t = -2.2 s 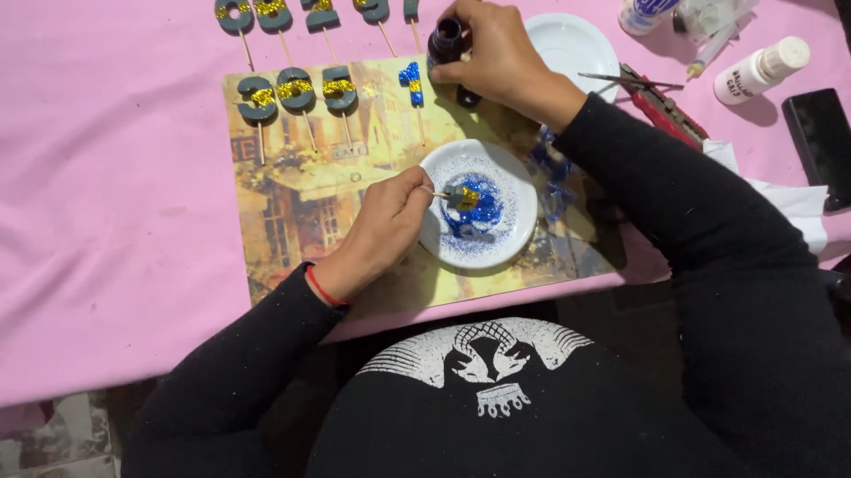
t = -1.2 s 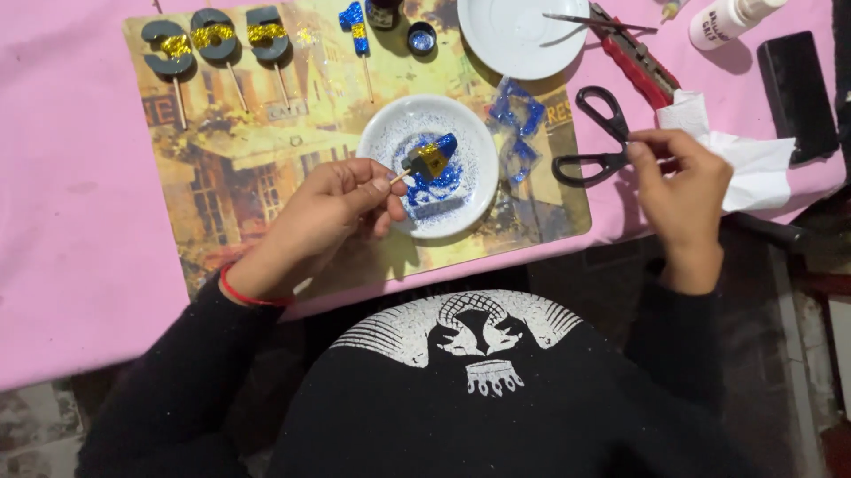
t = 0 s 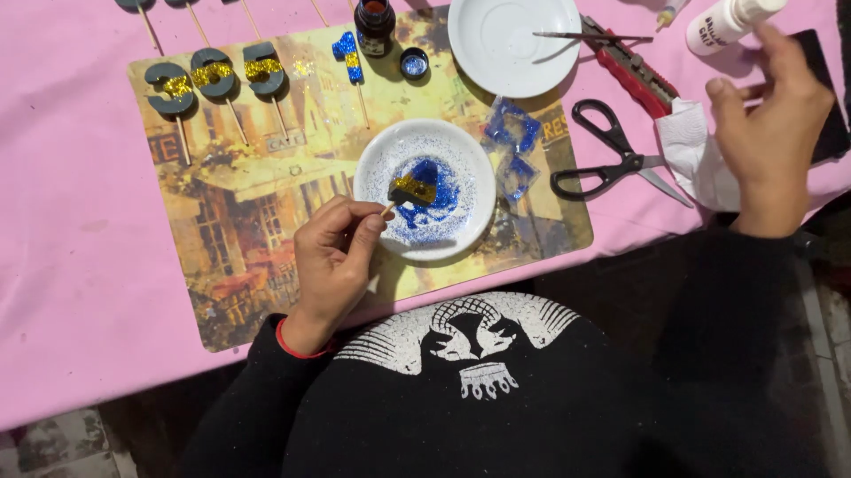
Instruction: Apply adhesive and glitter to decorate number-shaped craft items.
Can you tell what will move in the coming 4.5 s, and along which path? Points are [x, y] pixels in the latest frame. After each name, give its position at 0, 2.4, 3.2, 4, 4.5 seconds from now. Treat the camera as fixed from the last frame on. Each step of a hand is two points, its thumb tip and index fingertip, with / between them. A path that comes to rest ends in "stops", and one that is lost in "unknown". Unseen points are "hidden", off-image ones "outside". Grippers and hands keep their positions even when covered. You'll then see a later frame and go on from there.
left hand: [381, 213]/[388, 214] [377, 218]/[389, 220] [384, 217]/[396, 227] [386, 222]/[398, 232] [389, 226]/[400, 243]
right hand: [718, 79]/[755, 11] outside/[510, 42] [423, 258]/[431, 236] [434, 258]/[442, 234] [427, 256]/[437, 235]

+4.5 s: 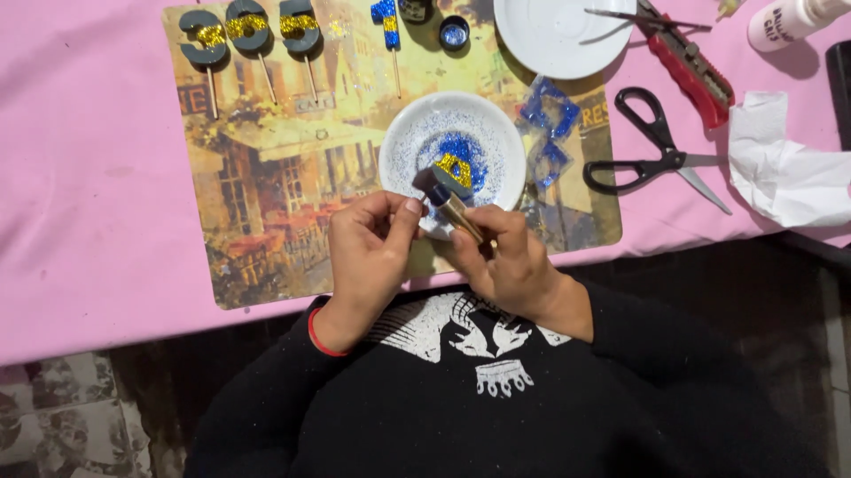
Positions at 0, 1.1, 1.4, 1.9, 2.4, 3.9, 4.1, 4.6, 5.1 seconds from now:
glittered number 4 candle on a stick: [453, 169] [452, 166] [449, 166] [450, 172] [428, 158] [442, 173] [443, 171] [451, 169] [461, 180]
makeup brush with gold handle: [451, 204] [472, 216] [637, 149] [623, 52] [591, 92] [599, 150] [598, 148] [599, 151] [591, 157]
left hand: [415, 201]/[425, 219] [413, 200]/[424, 214] [410, 200]/[424, 215] [409, 200]/[424, 216] [407, 204]/[427, 223] [419, 207]/[419, 236] [419, 205]/[420, 233] [417, 207]/[419, 208] [421, 207]/[419, 203]
right hand: [451, 235]/[463, 214] [476, 247]/[490, 225] [642, 170]/[659, 171] [605, 90]/[610, 56] [581, 117]/[582, 90] [595, 166]/[598, 135] [594, 166]/[598, 132] [596, 167]/[600, 136] [586, 173]/[591, 145]

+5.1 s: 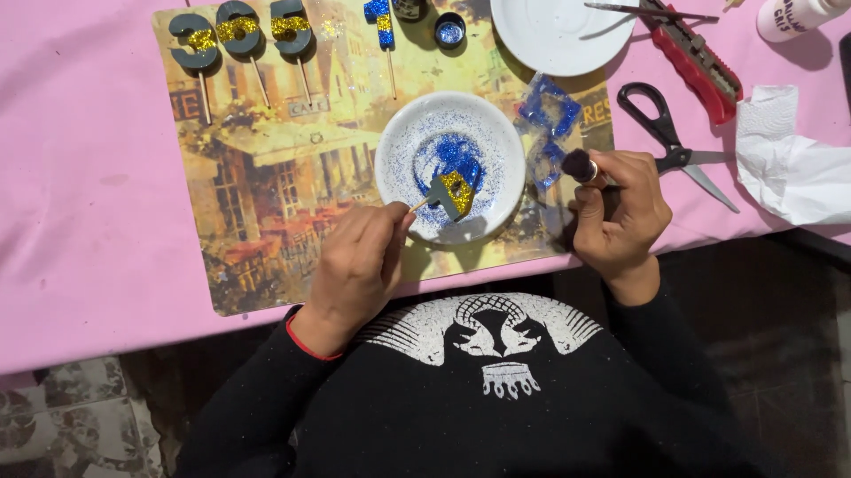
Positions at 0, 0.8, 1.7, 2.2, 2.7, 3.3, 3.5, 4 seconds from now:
glittered number 4 candle on a stick: [455, 191] [449, 186] [438, 168] [433, 165] [439, 166] [459, 180] [460, 182] [457, 175]
left hand: [413, 219]/[411, 215] [414, 219]/[412, 212] [394, 198]/[396, 200] [389, 193]/[392, 194] [395, 196]/[393, 198] [405, 186]/[410, 195] [404, 186]/[409, 196] [405, 181]/[402, 196]
right hand: [585, 189]/[593, 156] [585, 169]/[597, 154] unknown

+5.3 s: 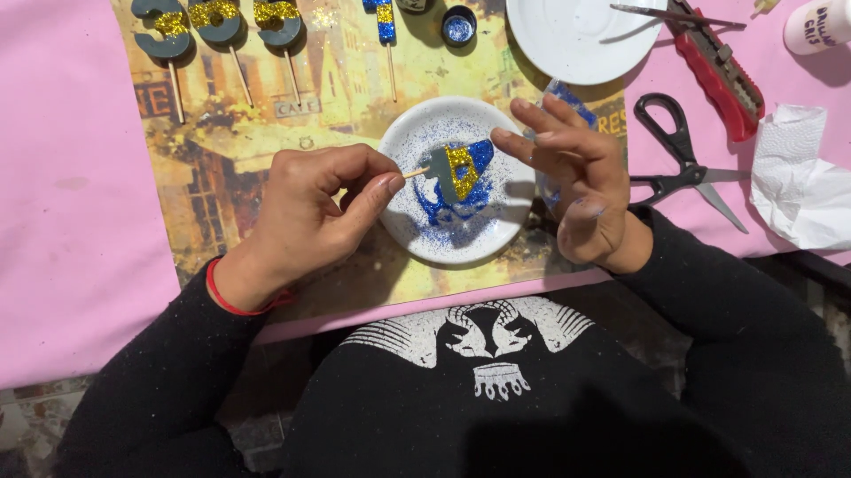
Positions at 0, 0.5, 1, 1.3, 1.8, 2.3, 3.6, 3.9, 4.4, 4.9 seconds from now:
right hand: [591, 203]/[539, 143] [547, 253]/[517, 180] [543, 257]/[511, 188] [546, 254]/[521, 186] [551, 252]/[527, 184] [598, 222]/[559, 150] [555, 257]/[520, 190] [557, 257]/[522, 189] [619, 226]/[581, 167] [596, 254]/[552, 186]

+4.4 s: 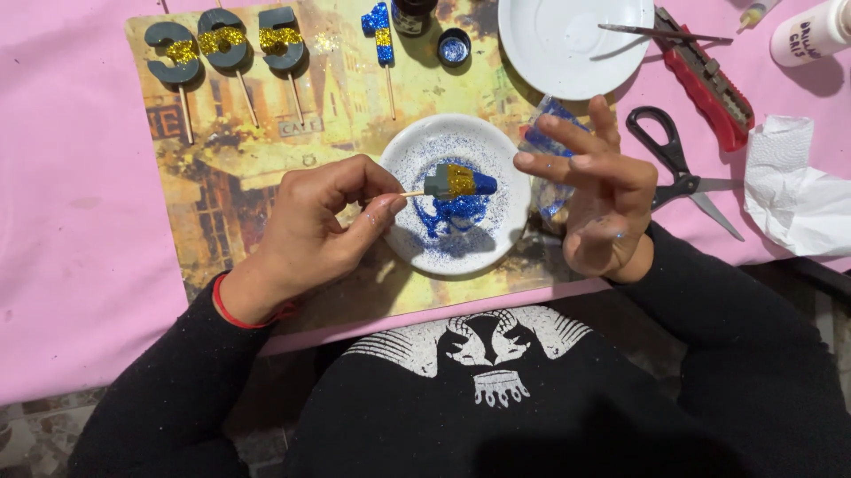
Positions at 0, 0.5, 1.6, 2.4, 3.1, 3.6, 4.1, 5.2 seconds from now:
glittered number 4 candle on a stick: [457, 182] [458, 180] [442, 183] [448, 181] [444, 171] [441, 164] stops
right hand: [613, 231]/[575, 173] [591, 259]/[546, 193] [556, 308]/[517, 212] [577, 276]/[569, 198] [544, 286]/[526, 202] [521, 279]/[504, 197] [508, 280]/[490, 204] [535, 272]/[515, 192]

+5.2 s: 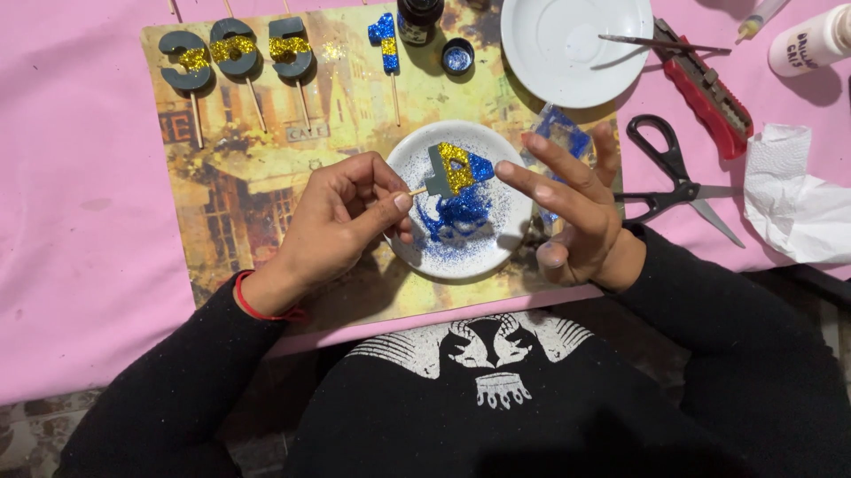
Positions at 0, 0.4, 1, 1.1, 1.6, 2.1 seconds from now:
glittered number 4 candle on a stick: [456, 169] [453, 173] [455, 192] [459, 205] stops
right hand: [547, 274]/[527, 197] [578, 264]/[542, 182] [602, 259]/[571, 182] [613, 270]/[581, 196] [589, 286]/[552, 212] [576, 287]/[536, 207]

